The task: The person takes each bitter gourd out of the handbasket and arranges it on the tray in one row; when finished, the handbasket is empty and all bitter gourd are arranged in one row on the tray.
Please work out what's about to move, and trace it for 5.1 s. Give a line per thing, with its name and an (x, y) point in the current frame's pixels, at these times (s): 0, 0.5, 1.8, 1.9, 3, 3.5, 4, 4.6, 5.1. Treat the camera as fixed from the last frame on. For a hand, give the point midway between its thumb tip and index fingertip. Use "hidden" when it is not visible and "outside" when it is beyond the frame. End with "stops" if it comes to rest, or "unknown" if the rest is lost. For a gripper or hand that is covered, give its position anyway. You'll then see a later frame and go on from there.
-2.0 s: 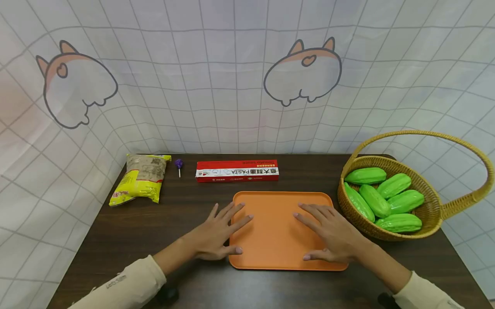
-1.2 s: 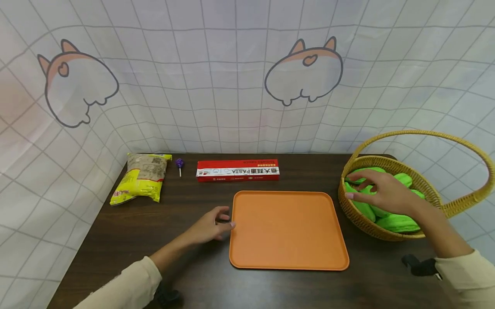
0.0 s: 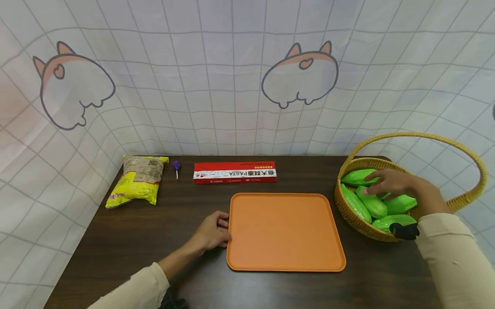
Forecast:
green bitter gourd: (371, 202) (371, 201) (376, 197) (378, 194) (366, 196) (329, 205) (300, 213) (282, 213) (268, 213)
right hand: (358, 185) (359, 190) (364, 185) (365, 183) (357, 190) (325, 202) (299, 207) (283, 203) (267, 197)

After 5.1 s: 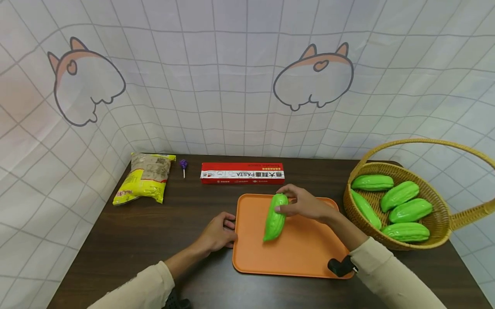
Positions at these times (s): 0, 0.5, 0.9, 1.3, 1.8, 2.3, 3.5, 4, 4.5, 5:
green bitter gourd: (276, 216) (262, 214) (257, 212) (251, 211) stops
right hand: (275, 199) (262, 195) (257, 193) (251, 191) (250, 194) (249, 194) (262, 189) (288, 193) (333, 190) (359, 186)

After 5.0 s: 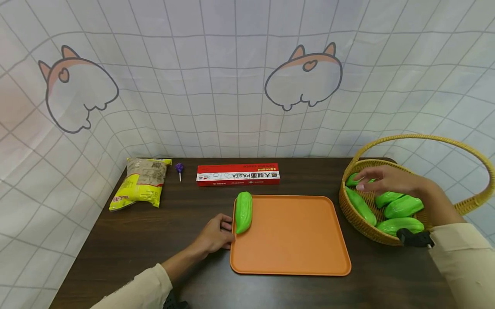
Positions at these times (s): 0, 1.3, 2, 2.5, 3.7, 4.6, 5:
green bitter gourd: (360, 206) (361, 207) (363, 202) (366, 199) (372, 201) (344, 211) (334, 214)
right hand: (353, 183) (347, 194) (351, 189) (354, 185) (358, 187) (328, 201) (317, 204)

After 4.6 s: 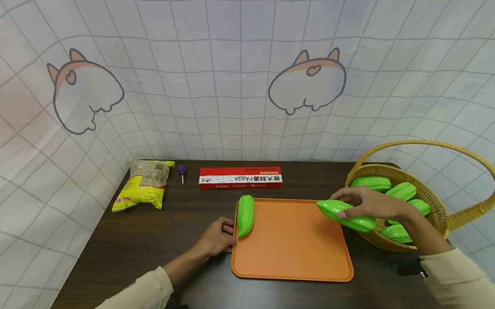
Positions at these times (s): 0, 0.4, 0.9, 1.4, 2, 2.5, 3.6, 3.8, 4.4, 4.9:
green bitter gourd: (346, 215) (337, 218) (321, 219) (308, 220) (297, 219) (292, 214) (275, 214) (272, 212) (266, 214) (263, 215)
right hand: (331, 205) (319, 209) (308, 211) (299, 212) (297, 215) (292, 202) (274, 195) (271, 193) (264, 195) (262, 199)

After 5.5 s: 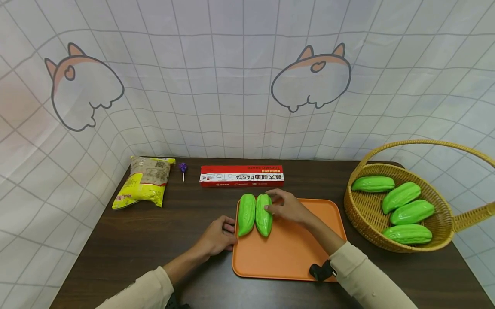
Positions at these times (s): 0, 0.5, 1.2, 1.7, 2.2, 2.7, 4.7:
green bitter gourd: (401, 197) (401, 197) (401, 197) (401, 197) (401, 197) (401, 197) (390, 202)
right hand: (264, 199) (266, 198) (288, 190) (317, 189) (358, 186) (388, 178) (385, 186)

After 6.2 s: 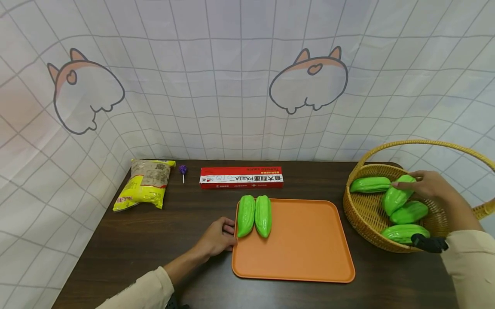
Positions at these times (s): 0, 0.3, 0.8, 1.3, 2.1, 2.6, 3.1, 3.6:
green bitter gourd: (399, 195) (399, 194) (395, 194) (387, 198) (368, 207) (350, 211) (334, 215) (322, 217)
right hand: (396, 178) (395, 176) (388, 175) (378, 178) (358, 185) (341, 190) (324, 194) (314, 196)

